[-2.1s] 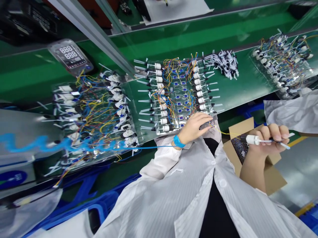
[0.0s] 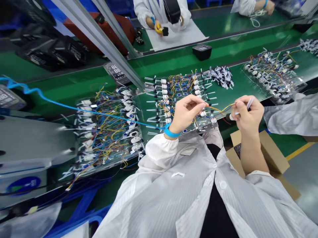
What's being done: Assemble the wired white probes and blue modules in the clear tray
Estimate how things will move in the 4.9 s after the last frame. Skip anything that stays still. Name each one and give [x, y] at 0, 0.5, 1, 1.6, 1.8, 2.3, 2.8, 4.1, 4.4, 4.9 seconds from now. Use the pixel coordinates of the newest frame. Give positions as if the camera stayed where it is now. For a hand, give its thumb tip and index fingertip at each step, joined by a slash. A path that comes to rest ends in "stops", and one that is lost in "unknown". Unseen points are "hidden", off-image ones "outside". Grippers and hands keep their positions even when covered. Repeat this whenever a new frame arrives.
white cylindrical probe with yellow wires: [233, 116] [264, 89] [255, 82] [264, 72] [241, 70] [227, 70] [209, 106] [211, 151] [209, 153] [206, 138]
white cylindrical probe with yellow wires: [214, 120] [241, 93] [243, 88] [237, 88] [247, 105] [248, 91] [238, 93] stops
left hand: [206, 103]/[204, 104] [253, 59]/[244, 60] [261, 44]/[250, 48] [251, 20]/[243, 24] [249, 11]/[242, 15] [229, 12]/[222, 7] [223, 64]/[215, 68] [204, 148]/[211, 147] [202, 150]/[209, 150] [207, 145]/[209, 137]
right hand: [236, 101]/[236, 103] [280, 66]/[273, 70] [266, 76]/[266, 74] [275, 78]/[273, 80] [283, 73]/[281, 77] [275, 69]/[273, 72] [210, 108]/[209, 95] [200, 136]/[199, 137] [200, 134]/[196, 140] [212, 141]/[212, 135]

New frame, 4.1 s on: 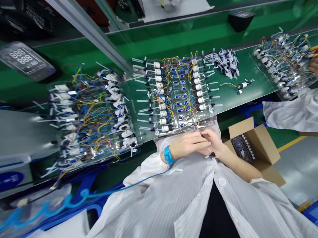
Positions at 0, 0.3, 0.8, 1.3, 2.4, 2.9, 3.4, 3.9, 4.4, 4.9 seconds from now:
white cylindrical probe with yellow wires: [211, 151] [208, 154] [205, 138] [211, 116] [208, 121] [205, 121] [203, 122] stops
left hand: [203, 148]/[211, 148] [200, 150]/[207, 150] [206, 146]/[209, 137] [110, 124]/[123, 119] [204, 128]/[204, 124] [201, 123]/[201, 121] [202, 126]/[201, 123] [201, 127]/[201, 124] [201, 126]/[200, 123] [199, 129]/[202, 126]
right hand: [199, 134]/[198, 135] [198, 131]/[194, 138] [212, 142]/[212, 136] [227, 116]/[226, 117] [215, 122]/[217, 121] [205, 124]/[202, 122] [203, 124]/[203, 126] [201, 124]/[201, 128] [202, 124]/[202, 127] [201, 126]/[202, 130]

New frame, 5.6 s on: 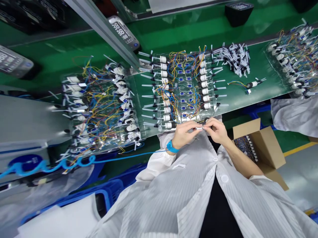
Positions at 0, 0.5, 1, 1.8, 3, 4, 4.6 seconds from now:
white cylindrical probe with yellow wires: [207, 106] [207, 106] [207, 106] [207, 106] [245, 119] [210, 105] [208, 103]
left hand: [202, 130]/[202, 128] [201, 132]/[200, 124] [192, 134]/[194, 131] [189, 120]/[191, 118] [208, 111]/[208, 104] [198, 95]/[201, 97] [200, 96]/[202, 96]
right hand: [204, 128]/[204, 129] [206, 127]/[206, 128] [207, 126]/[205, 122] [232, 104]/[230, 104] [286, 126]/[280, 124] [207, 104]/[205, 104] [202, 102]/[203, 104]

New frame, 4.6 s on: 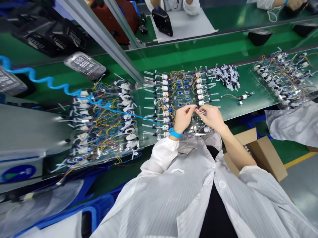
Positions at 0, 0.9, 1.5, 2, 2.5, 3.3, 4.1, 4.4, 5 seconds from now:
white cylindrical probe with yellow wires: [204, 113] [183, 70] [204, 48] [258, 39] [231, 47] [234, 64] hidden hidden hidden
tangled bunch of wired white probes: [200, 98] [192, 96] [220, 74] [254, 74] [253, 72] [241, 92] [232, 98] stops
left hand: [195, 106]/[197, 107] outside outside outside outside [257, 28]/[257, 21] [232, 86]/[229, 89] [233, 87]/[228, 91] [230, 92]/[228, 93]
right hand: [197, 112]/[198, 114] [196, 20]/[209, 40] outside unknown

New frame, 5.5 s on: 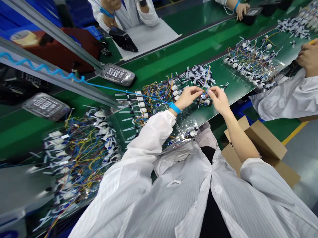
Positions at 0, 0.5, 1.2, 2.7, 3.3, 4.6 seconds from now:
white cylindrical probe with yellow wires: hidden hidden [197, 91] [198, 91] hidden [219, 91]
left hand: [204, 92]/[203, 93] [204, 97]/[203, 85] [198, 100]/[200, 97] [202, 100]/[202, 102] [199, 100]/[202, 99] [210, 95]/[211, 85]
right hand: [209, 91]/[208, 92] [210, 90]/[210, 91] [211, 93]/[210, 93] [204, 101]/[204, 97] [210, 93]/[210, 94] [218, 92]/[223, 90]

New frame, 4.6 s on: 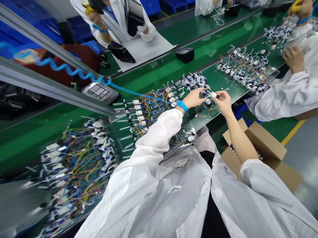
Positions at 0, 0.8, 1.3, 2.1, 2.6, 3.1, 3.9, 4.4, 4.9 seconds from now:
white cylindrical probe with yellow wires: [213, 96] [260, 47] [239, 66] [218, 85] [203, 102] [208, 107] [216, 117] stops
tangled bunch of wired white probes: [205, 104] [203, 104] [200, 101] [202, 104] [194, 102] [198, 100] stops
left hand: [204, 100]/[205, 90] [201, 99]/[200, 102] [190, 96]/[190, 94] [197, 106]/[199, 103] [194, 108]/[195, 111] [196, 108]/[197, 105] [205, 118]/[205, 119] [207, 117]/[205, 119] [208, 115]/[206, 118]
right hand: [212, 97]/[216, 95] [253, 53]/[263, 38] unknown

